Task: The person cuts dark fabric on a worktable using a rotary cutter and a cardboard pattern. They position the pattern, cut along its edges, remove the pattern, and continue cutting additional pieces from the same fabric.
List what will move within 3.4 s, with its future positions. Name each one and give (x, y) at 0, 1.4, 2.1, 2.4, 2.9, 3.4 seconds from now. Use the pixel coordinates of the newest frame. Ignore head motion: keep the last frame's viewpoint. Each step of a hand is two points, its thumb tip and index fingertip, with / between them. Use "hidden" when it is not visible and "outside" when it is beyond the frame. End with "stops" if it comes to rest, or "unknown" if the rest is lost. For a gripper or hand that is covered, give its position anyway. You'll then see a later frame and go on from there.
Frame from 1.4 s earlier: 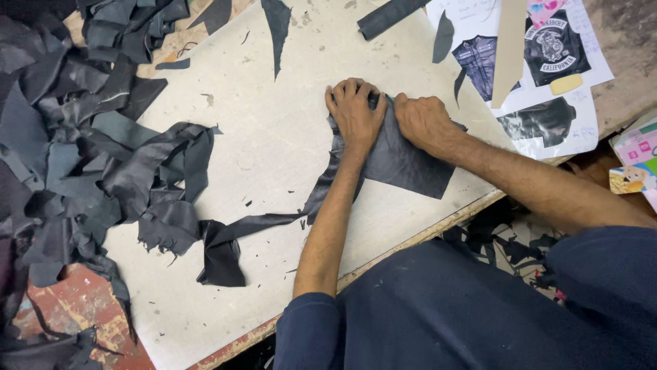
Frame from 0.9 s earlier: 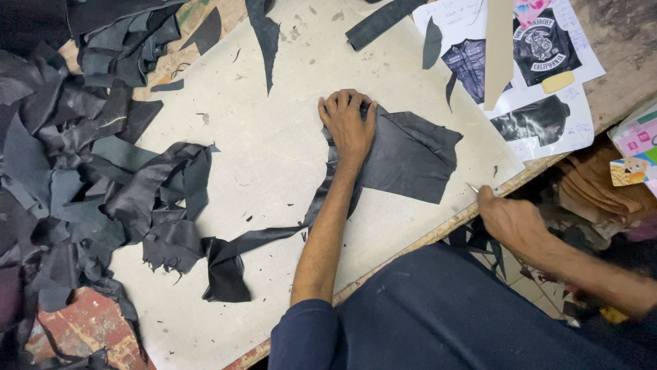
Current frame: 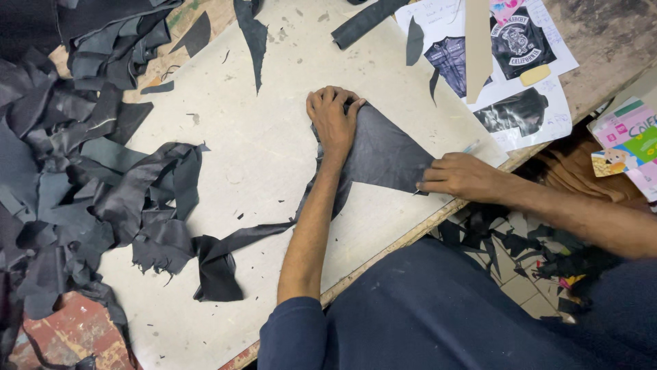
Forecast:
dark leather piece being cut: (380, 152) (373, 146) (378, 147) (383, 150) (372, 135) (374, 144)
small green-handled cutting knife: (419, 191) (376, 169) (386, 171) (437, 201) (359, 142) (356, 136)
left hand: (364, 101)/(354, 99) (364, 102)/(354, 100) (365, 100)/(356, 98) (365, 100)/(356, 94) (348, 103)/(340, 95) (350, 105)/(343, 98)
right hand: (438, 185)/(421, 184) (382, 175)/(383, 166) (394, 183)/(388, 169) (451, 212)/(439, 198) (355, 146)/(357, 136) (353, 141)/(354, 131)

